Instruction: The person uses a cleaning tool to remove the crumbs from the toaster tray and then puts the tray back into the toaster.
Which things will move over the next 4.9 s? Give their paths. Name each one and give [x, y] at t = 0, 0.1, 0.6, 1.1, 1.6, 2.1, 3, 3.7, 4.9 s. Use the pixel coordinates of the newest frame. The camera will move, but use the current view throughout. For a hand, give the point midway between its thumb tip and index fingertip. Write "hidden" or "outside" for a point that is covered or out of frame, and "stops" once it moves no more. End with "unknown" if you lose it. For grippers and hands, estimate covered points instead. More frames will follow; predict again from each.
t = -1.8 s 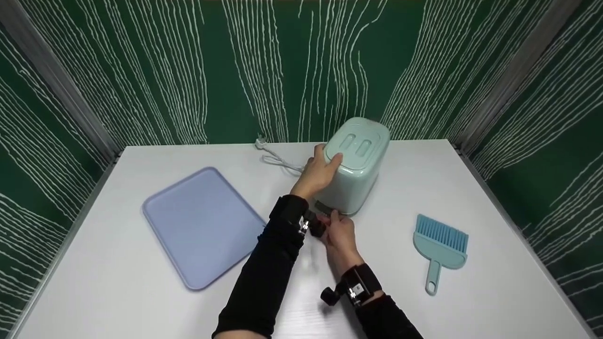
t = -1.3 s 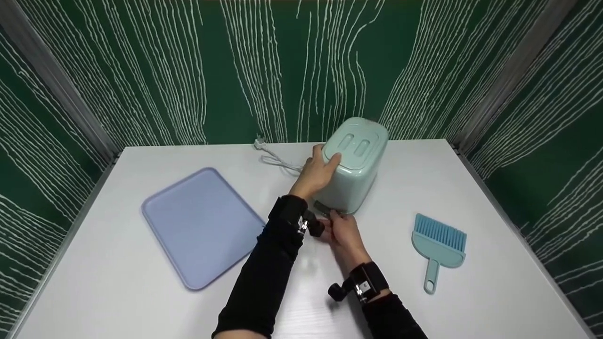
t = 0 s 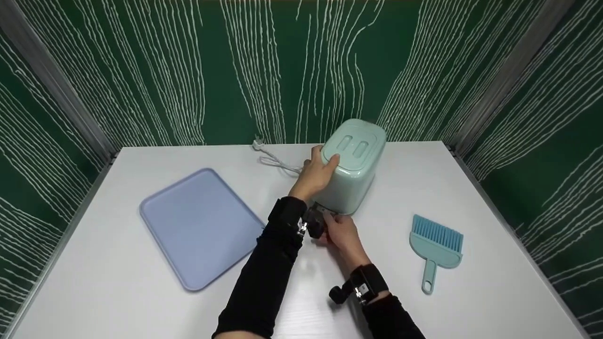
right hand: [337, 217] [339, 218] [335, 216] [336, 215] [333, 216] [336, 219] [336, 222] [326, 225] [325, 231]

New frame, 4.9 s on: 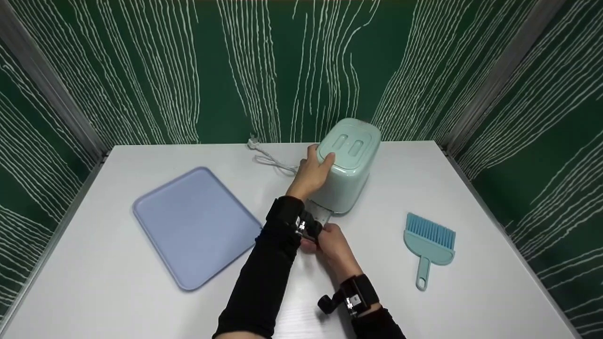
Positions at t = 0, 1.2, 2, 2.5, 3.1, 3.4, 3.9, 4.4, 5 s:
metal crumb tray with gray handle: [319, 215] [320, 217] [320, 217] [320, 219] [320, 219] [320, 220] [318, 223] [315, 236] [313, 239]
right hand: [320, 229] [319, 233] [317, 235] [318, 238] [321, 241] [319, 242] [318, 246] [317, 250] [315, 253]

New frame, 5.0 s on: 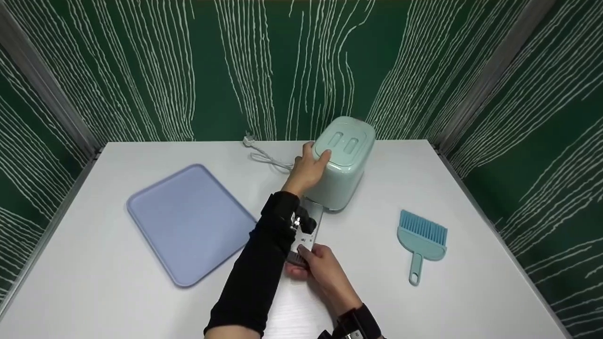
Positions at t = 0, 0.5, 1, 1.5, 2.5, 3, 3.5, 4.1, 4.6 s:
metal crumb tray with gray handle: [308, 235] [305, 229] [305, 228] [303, 225] [298, 216] [294, 209] [287, 206] stops
left hand: [333, 144] [321, 151] [308, 159] [297, 182] [284, 213] [291, 224] [294, 223] [294, 220] [290, 219]
right hand: [310, 249] [311, 249] [309, 246] [308, 242] [302, 233] [299, 227] [291, 228] [288, 227] [294, 226]

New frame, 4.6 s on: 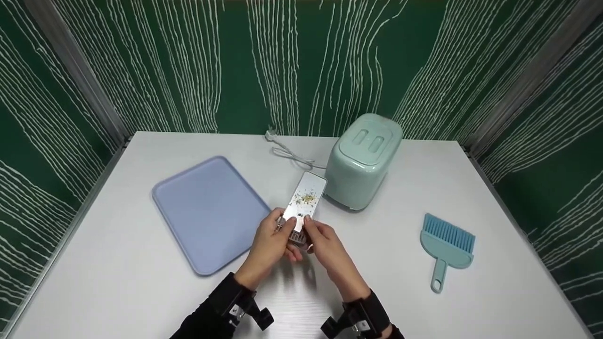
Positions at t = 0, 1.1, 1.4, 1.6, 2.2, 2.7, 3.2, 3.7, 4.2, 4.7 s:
metal crumb tray with gray handle: [303, 203] [294, 198] [293, 197] [292, 197] [292, 197] [294, 198] [292, 198] [284, 195] [257, 197] [230, 201]
small teal hand brush: [447, 247] [447, 247] [447, 247] [447, 247] [448, 243] [448, 245] [457, 239] [474, 228] [455, 210] [424, 194]
left hand: [310, 217] [301, 212] [299, 211] [297, 211] [298, 211] [299, 212] [297, 211] [288, 208] [260, 208] [234, 213]
right hand: [314, 223] [425, 239] [448, 253] [453, 262] [466, 266] [469, 268] [475, 256] [484, 245] [470, 230] [446, 213]

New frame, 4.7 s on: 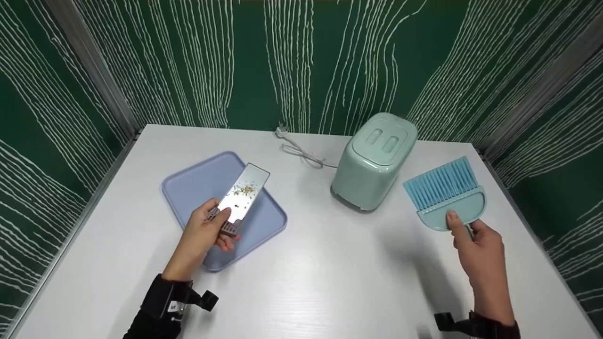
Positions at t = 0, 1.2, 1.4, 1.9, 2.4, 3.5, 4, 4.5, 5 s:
metal crumb tray with gray handle: [240, 197] [217, 201] [217, 202] [203, 216] [200, 227] [205, 212] [208, 209] [207, 223] [214, 215]
small teal hand brush: [448, 198] [303, 184] [282, 185] [239, 194] [228, 199] [240, 197] [254, 184] [235, 194] [246, 187]
left hand: [244, 210] [216, 212] [215, 211] [214, 207] [213, 208] [211, 206] [209, 205] [215, 207] [217, 208]
right hand: [461, 218] [325, 198] [304, 198] [267, 208] [256, 213] [271, 210] [281, 200] [265, 207] [276, 201]

